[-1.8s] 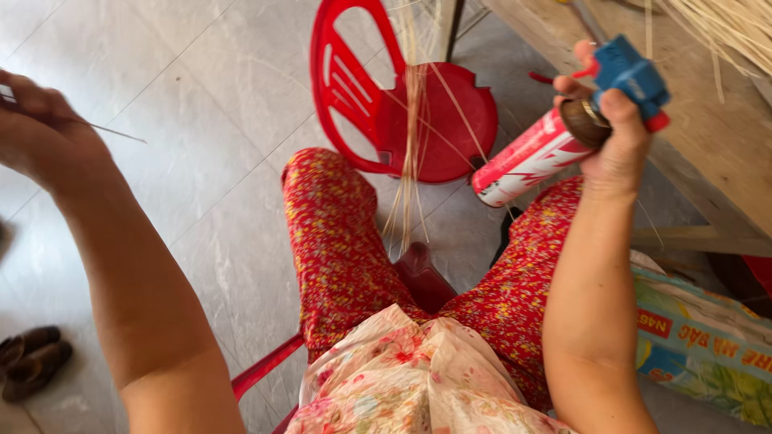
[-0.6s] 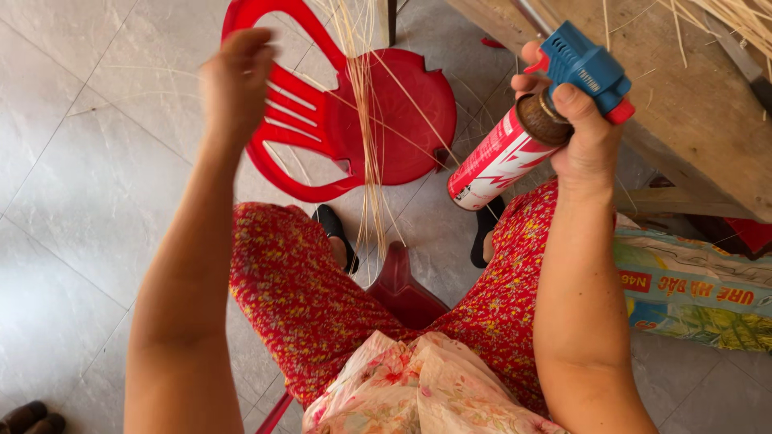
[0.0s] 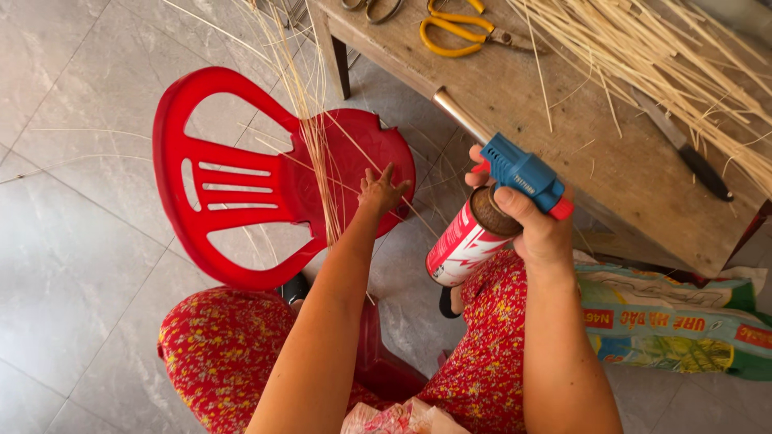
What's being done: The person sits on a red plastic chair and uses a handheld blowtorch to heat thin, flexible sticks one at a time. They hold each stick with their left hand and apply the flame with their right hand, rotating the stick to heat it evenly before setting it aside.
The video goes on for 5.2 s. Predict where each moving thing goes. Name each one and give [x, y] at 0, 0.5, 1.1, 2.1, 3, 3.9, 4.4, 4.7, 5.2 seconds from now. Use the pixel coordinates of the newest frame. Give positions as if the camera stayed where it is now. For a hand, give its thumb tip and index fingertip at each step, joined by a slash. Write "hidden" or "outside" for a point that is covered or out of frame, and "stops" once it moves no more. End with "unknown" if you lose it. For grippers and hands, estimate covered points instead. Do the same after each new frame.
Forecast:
blue blowtorch on red gas canister: [492, 210] [509, 209] [550, 250] [502, 295] [465, 312] [487, 273] [591, 281] [554, 284] [564, 268]
long thin pale stick: [368, 157] [370, 143] [249, 273] [354, 328] [335, 297] [401, 246] [347, 209] stops
left hand: [409, 185]/[389, 163] [380, 152]/[367, 134] [242, 328]/[250, 291] [338, 351]/[355, 329] [346, 322]/[350, 276] [397, 260]/[404, 244] [346, 222]/[350, 211] stops
right hand: [502, 192]/[493, 154] [525, 184]/[517, 144] [594, 233]/[564, 179] [534, 295]/[486, 228] [464, 300]/[436, 261] [487, 259]/[470, 218] [628, 269]/[628, 219] [568, 265]/[570, 227] [587, 246]/[593, 210]

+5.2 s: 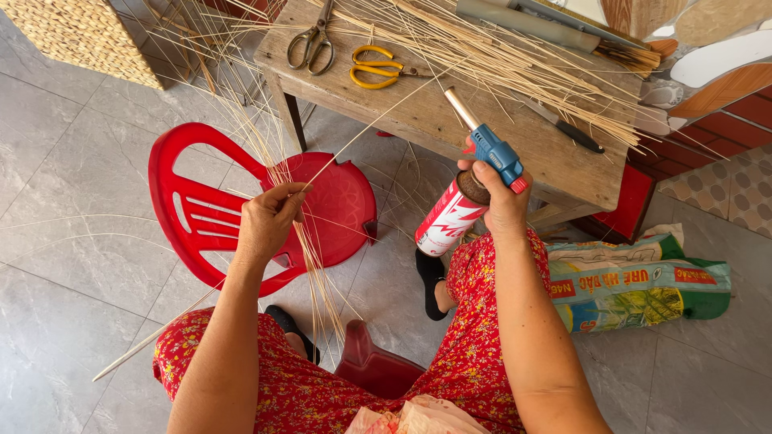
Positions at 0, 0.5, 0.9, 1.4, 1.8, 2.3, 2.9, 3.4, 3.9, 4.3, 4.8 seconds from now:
blue blowtorch on red gas canister: [472, 188] [482, 183] [447, 202] [399, 205] [380, 204] stops
long thin pale stick: [305, 187] [307, 187] [301, 187] [360, 191] stops
left hand: [304, 194]/[307, 190] [303, 197]/[307, 193] [302, 192]/[306, 175] [389, 232]/[380, 183] [399, 244]/[367, 167] [397, 242]/[358, 154] [396, 247]/[360, 154] [395, 246]/[356, 152] [395, 247]/[357, 152] [395, 248]/[358, 152] [392, 241]/[354, 150]
right hand: [479, 164]/[480, 142] [493, 158]/[496, 133] [449, 185]/[443, 163] [393, 191]/[398, 157] [366, 192]/[377, 161] [407, 212]/[427, 191] [407, 209]/[425, 201] [403, 206]/[419, 200] [403, 208]/[420, 201] [403, 208]/[420, 203] [394, 213]/[421, 177]

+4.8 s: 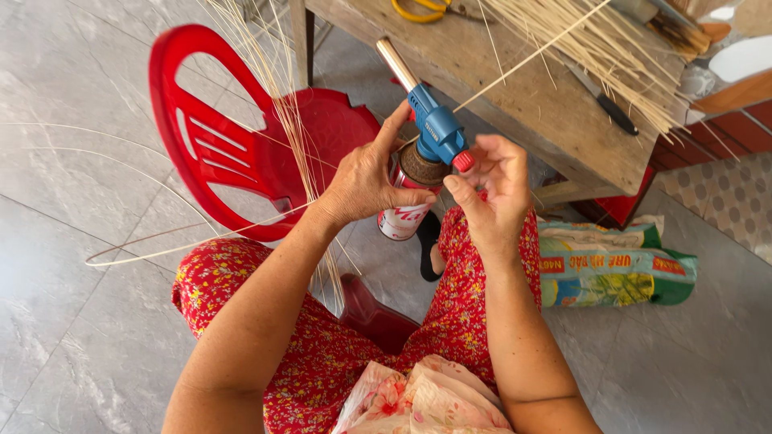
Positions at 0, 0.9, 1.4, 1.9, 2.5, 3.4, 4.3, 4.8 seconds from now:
blue blowtorch on red gas canister: [421, 163] [467, 170] [468, 163] [466, 165] [452, 181] [469, 128] [457, 151] [462, 146]
long thin pale stick: [402, 146] [334, 111] [334, 113] [333, 116] [329, 116] [332, 145] [321, 122] [331, 132]
left hand: [433, 205]/[405, 97] [329, 121]/[335, 109] [328, 123]/[333, 115] [327, 126]/[331, 116] [325, 124]/[329, 117] [326, 152]/[328, 148] [318, 130]/[320, 132] [328, 136]/[329, 135]
right hand: [448, 175]/[483, 138] [471, 155]/[465, 126] [474, 144]/[471, 115] [471, 144]/[468, 116] [451, 165]/[442, 144] [483, 107]/[478, 69] [459, 132]/[453, 106] [472, 124]/[468, 95]

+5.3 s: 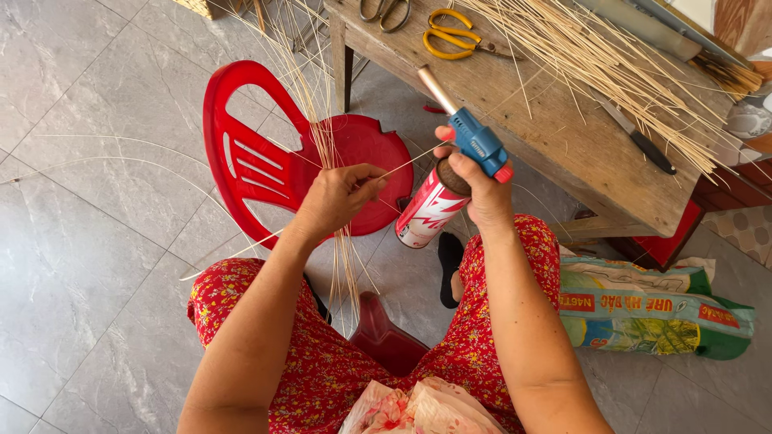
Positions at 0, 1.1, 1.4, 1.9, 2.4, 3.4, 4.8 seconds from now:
blue blowtorch on red gas canister: [454, 176] [449, 198] [446, 199] [458, 183] [467, 160] [481, 190] [458, 172]
long thin pale stick: [381, 177] [334, 141] [334, 141] [354, 150] [359, 176] [333, 146] [341, 160]
left hand: [382, 183]/[383, 176] [333, 145]/[334, 148] [332, 146]/[334, 148] [353, 157]/[358, 158] [362, 180]/[365, 178] [332, 149]/[334, 149] [338, 163]/[342, 164]
right hand: [456, 157]/[455, 127] [445, 182]/[440, 157] [441, 184]/[435, 161] [461, 166]/[456, 136] [472, 139]/[475, 110] [483, 168]/[483, 146] [460, 155]/[461, 120]

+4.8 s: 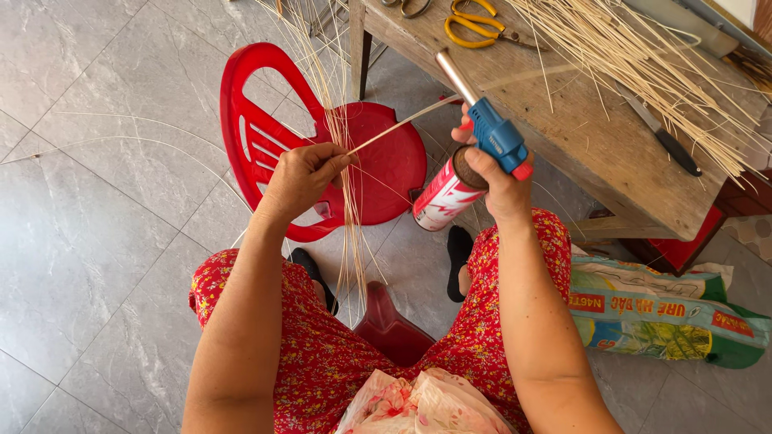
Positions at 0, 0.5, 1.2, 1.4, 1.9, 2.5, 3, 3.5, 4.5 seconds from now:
blue blowtorch on red gas canister: [469, 169] [458, 191] [482, 170] [464, 178] [502, 156] [447, 203] [445, 197] [481, 175] [517, 169]
long thin pale stick: [351, 153] [344, 139] [348, 145] [375, 159] [351, 168] [335, 131] [336, 131] [348, 140] [350, 164]
left hand: [349, 157]/[352, 157] [343, 145]/[347, 148] [347, 152]/[352, 152] [373, 166]/[381, 164] [346, 175]/[352, 172] [334, 137]/[335, 138] [336, 137]/[337, 138] [347, 146]/[350, 147] [345, 168]/[347, 165]
right hand: [472, 151]/[474, 116] [458, 173]/[456, 147] [489, 147]/[494, 119] [469, 160]/[466, 126] [509, 136]/[521, 102] [440, 190]/[437, 162] [442, 182]/[439, 157] [489, 156]/[496, 124] [530, 148]/[533, 115]

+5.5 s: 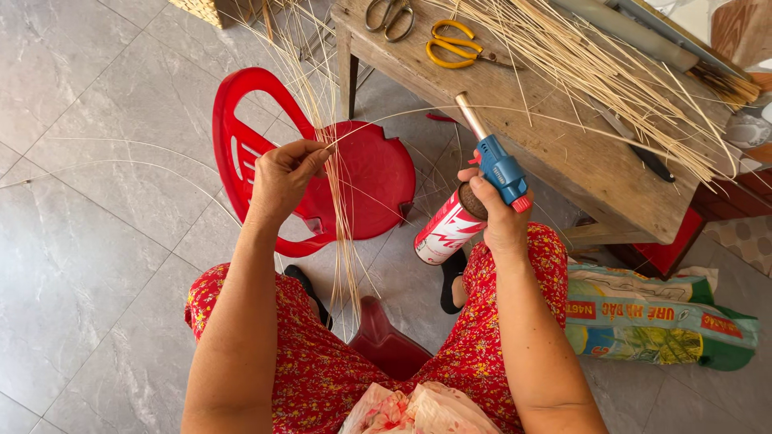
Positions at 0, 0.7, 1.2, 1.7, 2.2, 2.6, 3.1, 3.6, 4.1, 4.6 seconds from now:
blue blowtorch on red gas canister: [473, 201] [485, 206] [473, 234] [483, 278] [491, 298] [447, 296] [671, 282] [507, 318] [513, 309] [482, 290]
long thin pale stick: [329, 146] [325, 140] [319, 166] [362, 207] [357, 223] [392, 254] [393, 263] [370, 216] [385, 222] [418, 245]
left hand: [327, 150]/[328, 149] [321, 148]/[323, 147] [317, 173]/[322, 166] [357, 217]/[354, 205] [351, 239]/[349, 226] [392, 268]/[394, 255] [389, 273]/[402, 262] [368, 227]/[371, 214] [383, 231]/[385, 217] [418, 253]/[420, 244]
right hand: [475, 180]/[479, 155] [492, 185]/[499, 158] [475, 215]/[476, 184] [487, 263]/[483, 227] [498, 284]/[492, 243] [434, 314]/[434, 266] [654, 299]/[682, 229] [507, 305]/[502, 260] [518, 293]/[518, 257] [486, 270]/[483, 230]

